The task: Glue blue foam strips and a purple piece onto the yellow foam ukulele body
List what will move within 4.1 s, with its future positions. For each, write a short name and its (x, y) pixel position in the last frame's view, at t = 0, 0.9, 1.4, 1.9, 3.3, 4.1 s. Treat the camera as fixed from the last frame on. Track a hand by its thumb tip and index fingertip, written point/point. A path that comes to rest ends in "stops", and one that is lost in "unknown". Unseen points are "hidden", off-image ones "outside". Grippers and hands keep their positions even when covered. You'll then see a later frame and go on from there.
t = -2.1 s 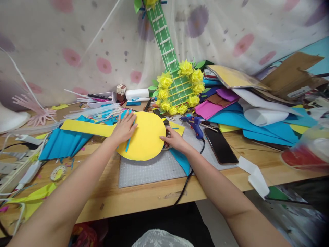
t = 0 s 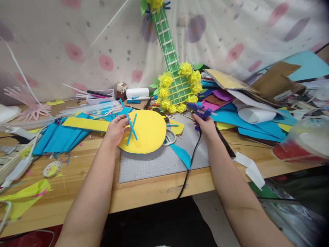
thin blue foam strip: (129, 119) (120, 117) (120, 118) stops
dark blue glue gun: (199, 111) (151, 121) (150, 122) (150, 122) (147, 122) (147, 122)
left hand: (129, 118)/(127, 116) (120, 117)/(117, 116) (121, 117)/(118, 116) (121, 117)/(119, 116) stops
right hand: (193, 115)/(193, 117) (150, 125)/(156, 131) (148, 126)/(155, 132) (148, 126)/(156, 132) (146, 127)/(155, 131) (145, 126)/(154, 130)

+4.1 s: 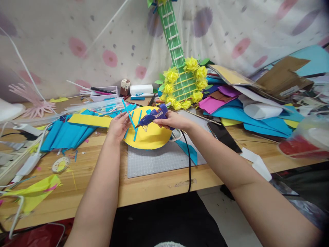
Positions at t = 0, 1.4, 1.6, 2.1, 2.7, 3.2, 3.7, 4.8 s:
thin blue foam strip: (129, 115) (133, 117) (134, 118) (135, 120) (135, 122) (136, 122) (136, 122) (137, 125)
dark blue glue gun: (156, 117) (155, 113) (155, 112) (157, 109) (159, 111) (159, 108) (161, 105) (166, 100)
left hand: (129, 114)/(127, 112) (133, 115)/(132, 113) (134, 116)/(134, 113) (136, 118)/(136, 116) (136, 120)/(136, 117) (137, 120)/(137, 117) (137, 120)/(138, 118) (139, 123)/(140, 120)
right hand: (153, 121)/(161, 125) (153, 118)/(160, 121) (152, 117)/(160, 120) (153, 115)/(162, 118) (156, 115)/(161, 121) (156, 113)/(163, 119) (157, 109)/(164, 114) (161, 103)/(167, 109)

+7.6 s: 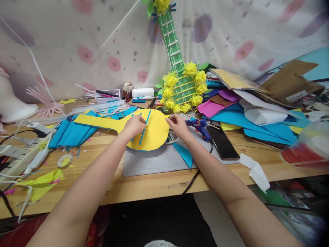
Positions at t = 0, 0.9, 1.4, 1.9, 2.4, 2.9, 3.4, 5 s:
yellow foam ukulele body: (143, 129) (143, 128) (143, 128) (143, 129) (142, 128) (143, 129) (143, 127) (129, 124)
thin blue foam strip: (145, 128) (143, 127) (144, 128) (144, 129) (143, 129) (143, 129) (143, 127) (128, 127)
left hand: (146, 127)/(145, 124) (144, 126)/(137, 120) (145, 126)/(137, 120) (143, 126)/(138, 119) stops
right hand: (166, 118)/(170, 121) (167, 120)/(172, 122) (167, 120)/(171, 123) (167, 120)/(171, 123) (167, 120)/(170, 123) (165, 122)/(169, 123) (165, 123)/(169, 123) (148, 119)/(149, 118)

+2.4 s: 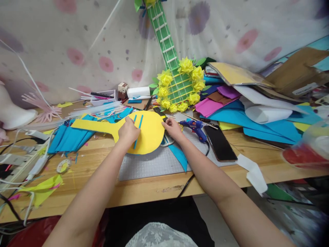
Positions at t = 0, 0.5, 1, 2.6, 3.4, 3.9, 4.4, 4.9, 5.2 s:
yellow foam ukulele body: (138, 132) (138, 132) (138, 131) (124, 129) (127, 128) stops
thin blue foam strip: (138, 132) (139, 132) (138, 131) (123, 132) stops
right hand: (162, 123)/(166, 125) (160, 124)/(165, 125) (161, 125)/(165, 125) (143, 123)/(144, 122) (142, 126)/(143, 126) (143, 126)/(144, 127) (142, 126)/(144, 127) (147, 122)/(148, 119) (140, 123)/(145, 119)

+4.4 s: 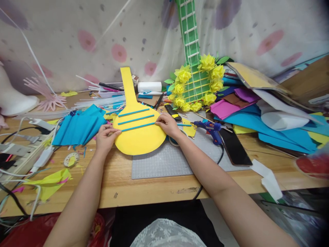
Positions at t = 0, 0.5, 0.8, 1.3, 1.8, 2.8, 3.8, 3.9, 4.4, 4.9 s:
left hand: (121, 131)/(118, 130) (111, 127)/(110, 122) (116, 128)/(114, 123) (119, 130)/(114, 122) (105, 128)/(107, 119) (118, 130)/(110, 118) (104, 127)/(109, 119) (109, 128)/(110, 120) (120, 130)/(111, 120) (114, 129)/(108, 120)
right hand: (156, 122)/(157, 124) (161, 118)/(162, 116) (155, 120)/(158, 115) (154, 120)/(158, 116) (163, 115)/(159, 112) (159, 119)/(162, 111) (166, 115)/(161, 111) (160, 118)/(161, 112) (156, 119)/(160, 114) (157, 118)/(158, 115)

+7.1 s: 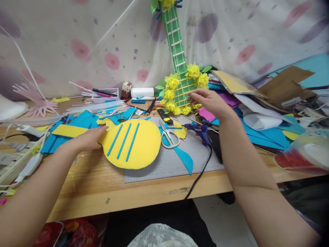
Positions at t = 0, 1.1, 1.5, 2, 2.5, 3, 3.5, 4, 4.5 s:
yellow foam ukulele body: (127, 142) (131, 133) (135, 134) stops
dark blue glue gun: (199, 130) (198, 122) (174, 114) (155, 129) (152, 130) (150, 128) (150, 120) (149, 116) (151, 111)
left hand: (101, 145)/(108, 130) (109, 138)/(114, 127) (136, 124)/(137, 119) (138, 129)/(139, 123) stops
right hand: (191, 95)/(186, 96) (195, 128)/(199, 128) (172, 120)/(174, 123) (155, 134)/(161, 137) (152, 136)/(160, 138) (149, 135)/(156, 134) (148, 126)/(158, 126) (147, 120)/(157, 122) (148, 115)/(156, 119)

